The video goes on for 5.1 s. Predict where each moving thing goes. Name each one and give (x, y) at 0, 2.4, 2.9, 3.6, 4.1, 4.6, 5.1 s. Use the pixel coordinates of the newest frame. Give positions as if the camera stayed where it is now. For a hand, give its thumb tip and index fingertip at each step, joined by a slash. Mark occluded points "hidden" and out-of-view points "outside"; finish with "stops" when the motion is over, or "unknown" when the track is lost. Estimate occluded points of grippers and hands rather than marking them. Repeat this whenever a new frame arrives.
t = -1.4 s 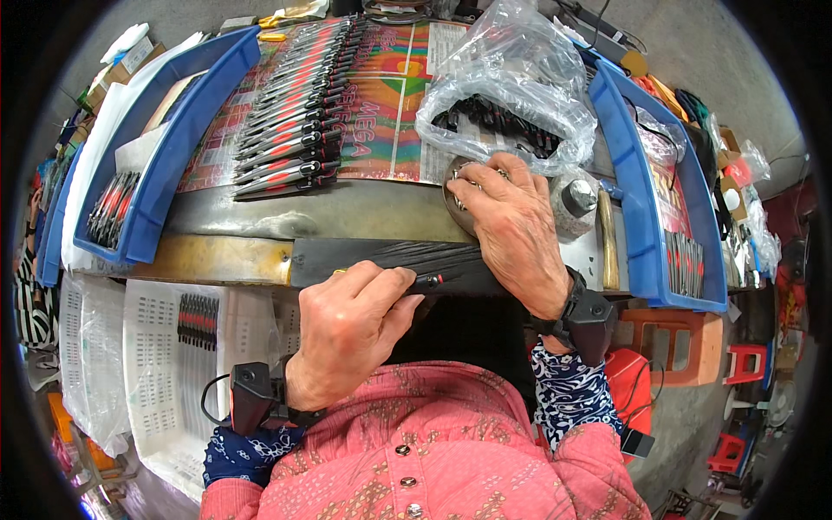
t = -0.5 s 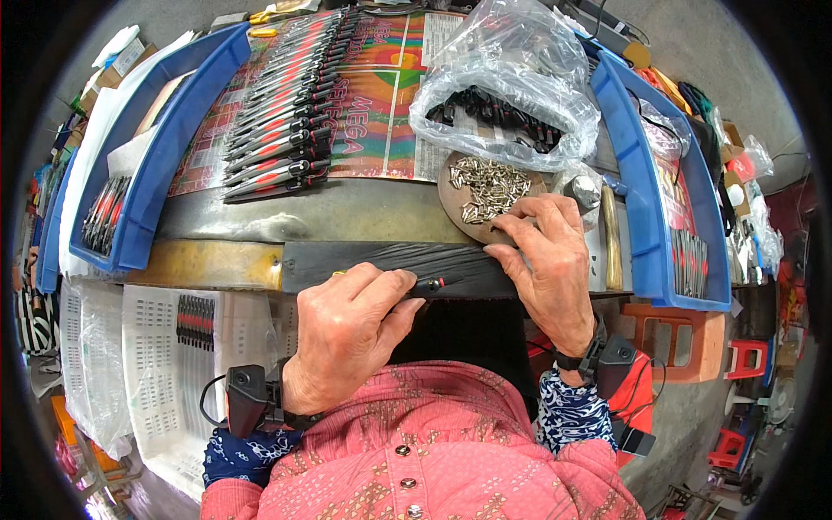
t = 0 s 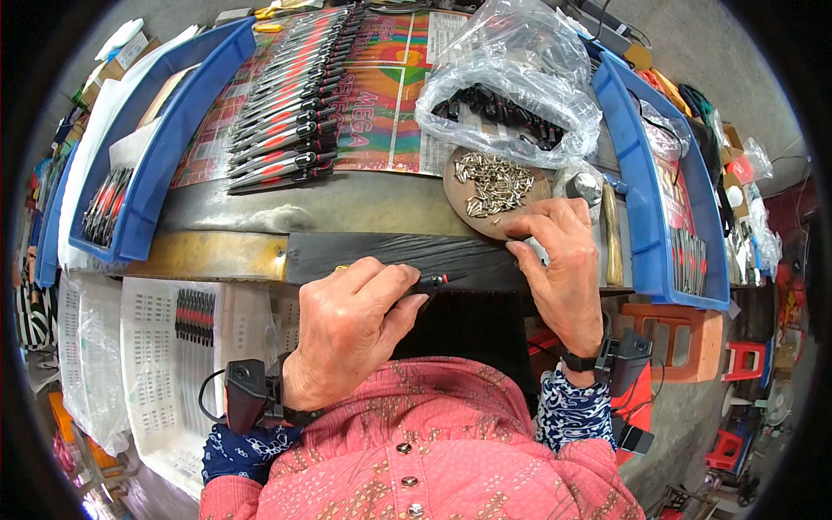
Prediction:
black and red drawing compass: (426, 281) (442, 302) (438, 308) (439, 310) (432, 305) stops
left hand: (412, 299)/(412, 274) (427, 321)/(423, 304) (422, 322)/(424, 309) (418, 326)/(422, 304) (412, 319)/(418, 299) (411, 320)/(417, 300) (418, 318)/(415, 308)
right hand: (518, 246)/(517, 224) (452, 307)/(467, 282) (451, 292)/(445, 299) (454, 302)/(447, 299) (444, 296)/(442, 296) (443, 301)/(433, 300) (438, 292)/(435, 293)

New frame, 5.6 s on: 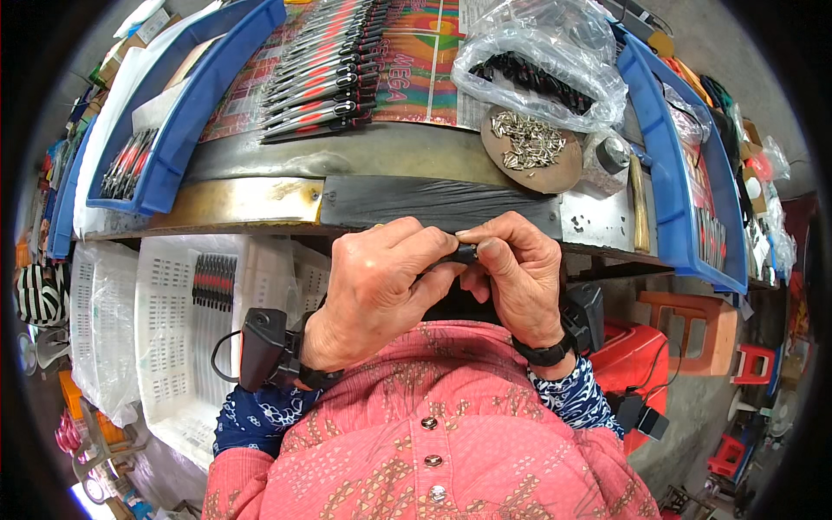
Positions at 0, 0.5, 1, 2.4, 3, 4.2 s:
black and red drawing compass: (456, 255) (456, 255) (448, 262) (447, 294) (448, 296) (443, 290)
left hand: (439, 266)/(446, 244) (437, 265)/(443, 246) (441, 274)/(441, 257) (458, 277)/(443, 288) (458, 277)/(440, 286) (455, 260)/(449, 282)
right hand: (481, 243)/(464, 239) (466, 242)/(463, 245) (474, 251)/(460, 245) (463, 267)/(450, 269) (465, 262)/(455, 272) (468, 256)/(458, 264)

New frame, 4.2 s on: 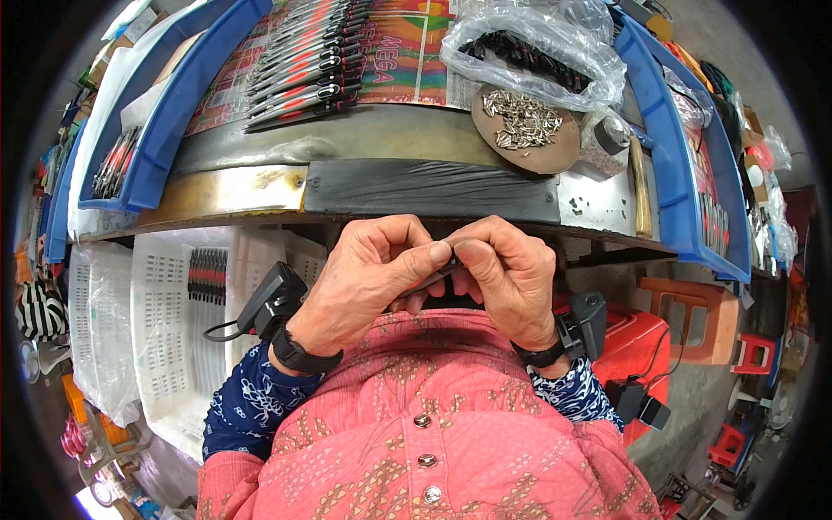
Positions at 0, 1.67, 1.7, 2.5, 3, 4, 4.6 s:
black and red drawing compass: (433, 277) (298, 113) (298, 108) (308, 91) (296, 97) stops
left hand: (445, 245)/(439, 268) (301, 125)/(306, 98) (294, 114)/(300, 88) (296, 105)/(300, 77) (163, 117)/(162, 110) (168, 144)/(157, 144) (168, 134)/(170, 131)
right hand: (459, 240)/(449, 249) (475, 223)/(463, 214) (475, 224)/(462, 215) (474, 238)/(463, 234) (483, 230)/(473, 229) (482, 223)/(478, 228) unknown

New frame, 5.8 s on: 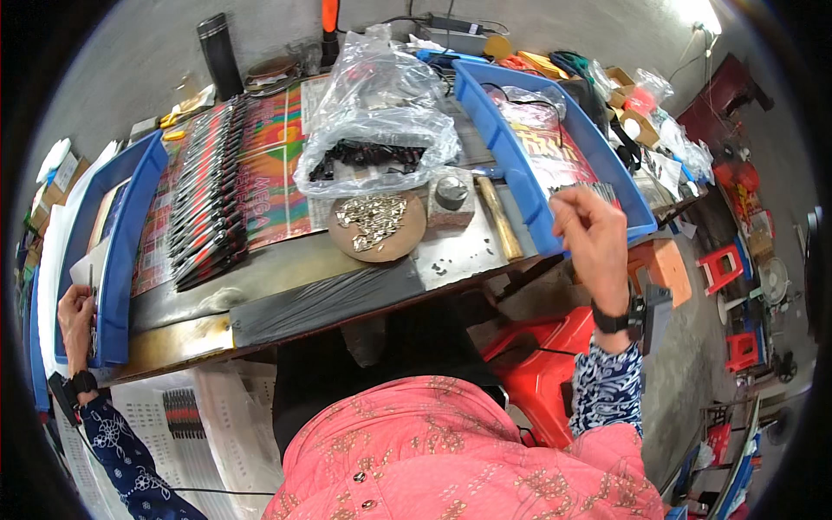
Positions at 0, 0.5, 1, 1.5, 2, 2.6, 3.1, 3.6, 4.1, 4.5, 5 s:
grey and red compass leg: (91, 283) (64, 273) (132, 270) (196, 274) (269, 315) (323, 346) (334, 351) (336, 351) (338, 351) (318, 317) (283, 237)
grey and red compass leg: hidden hidden hidden (548, 205) (579, 193) (367, 338) (347, 349) (348, 351) (348, 352) (334, 323) (299, 245)
left hand: (88, 299)/(89, 295) (68, 287)/(70, 273) (126, 266)/(133, 250) (192, 272)/(201, 266) (264, 301)/(270, 295) (326, 337)/(328, 326) (333, 345)/(335, 337) (334, 344)/(338, 337) (335, 343)/(339, 340) (314, 305)/(323, 307) (283, 216)/(291, 215)
right hand: (556, 204)/(555, 207) (565, 192)/(557, 182) (547, 196)/(536, 182) (552, 192)/(557, 185) (573, 184)/(574, 184) (361, 350)/(342, 304) (341, 363)/(322, 308) (342, 364)/(322, 314) (342, 365)/(321, 316) (325, 333)/(305, 280) (280, 250)/(273, 213)

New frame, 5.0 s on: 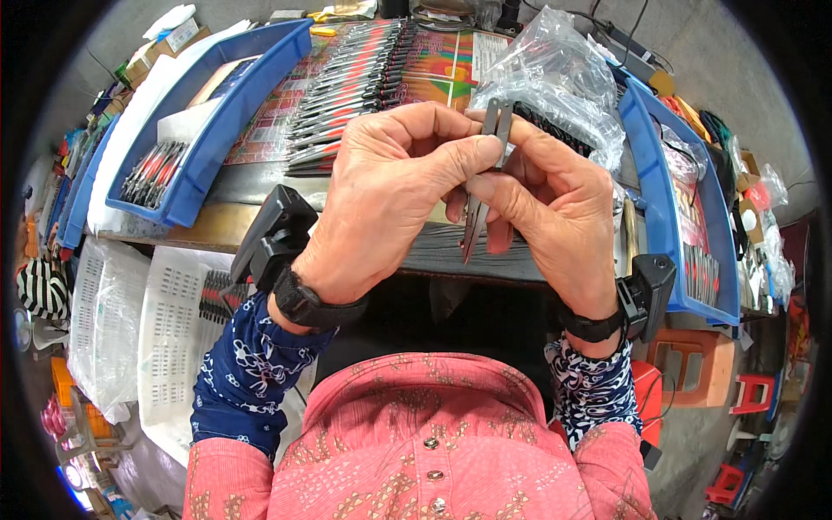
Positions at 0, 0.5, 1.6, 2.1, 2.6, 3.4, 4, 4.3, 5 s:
grey and red compass leg: (480, 162) (482, 129) (471, 182) (474, 197) (480, 203) (585, 146) (620, 132) (619, 135) (615, 138)
grey and red compass leg: (489, 179) (490, 144) (476, 195) (479, 209) (489, 218) (601, 179) (632, 157) stops
left hand: (497, 141)/(493, 145) (494, 109)/(496, 113) (488, 158)/(483, 160) (488, 168)/(482, 176) (494, 176)/(492, 182) (610, 167)/(605, 166) (644, 150)/(639, 144) (639, 152)/(636, 149) (637, 157)/(635, 149)
right hand: (471, 174)/(467, 134) (473, 140)/(469, 94) (470, 181)/(464, 161) (475, 189)/(466, 175) (485, 201)/(475, 170) (623, 243)/(642, 225) (609, 266)/(633, 244) stops

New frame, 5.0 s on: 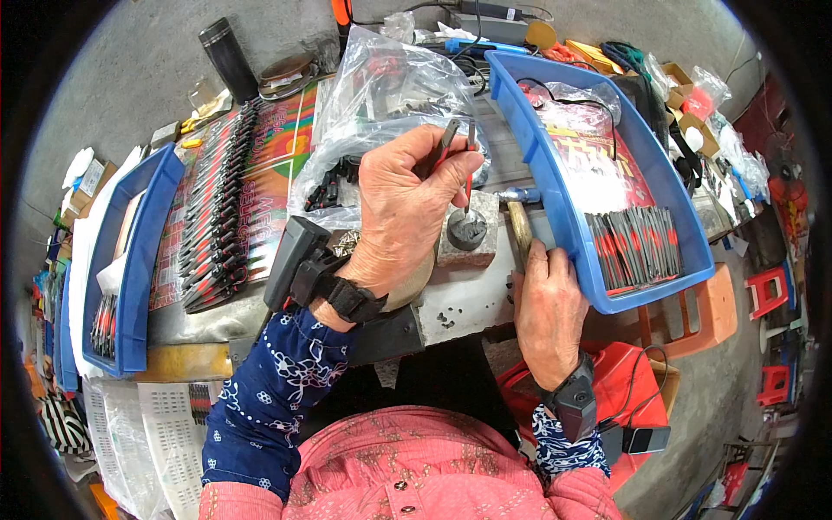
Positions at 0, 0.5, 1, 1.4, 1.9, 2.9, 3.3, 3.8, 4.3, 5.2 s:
grey and red compass leg: (442, 152) (451, 159) (458, 170) (460, 170) (461, 172) (442, 166) (378, 218) (335, 311) (326, 330) (310, 368)
grey and red compass leg: (469, 169) (471, 175) (479, 172) (481, 170) (483, 172) (472, 170) (422, 224) (378, 322) (364, 331) (341, 374)
wooden-handled hammer: (521, 237) (529, 235) (585, 179) (579, 158) (599, 145) (543, 210) (529, 230) (521, 249) stops
left hand: (480, 161)/(476, 151) (481, 168)/(474, 166) (484, 179)/(478, 177) (485, 180)/(480, 180) (484, 182)/(479, 182) (477, 171)/(474, 172) (429, 222)/(425, 205) (375, 315)/(378, 303) (344, 333)/(354, 314) (303, 361)/(311, 354)
right hand: (525, 276)/(538, 244) (540, 268)/(544, 245) (606, 250)/(618, 215) (614, 229)/(624, 188) (639, 218)/(636, 188) (565, 250)/(573, 218) (533, 261)/(545, 234) (397, 338)/(403, 283) (361, 346)/(359, 298) (332, 383)/(324, 328)

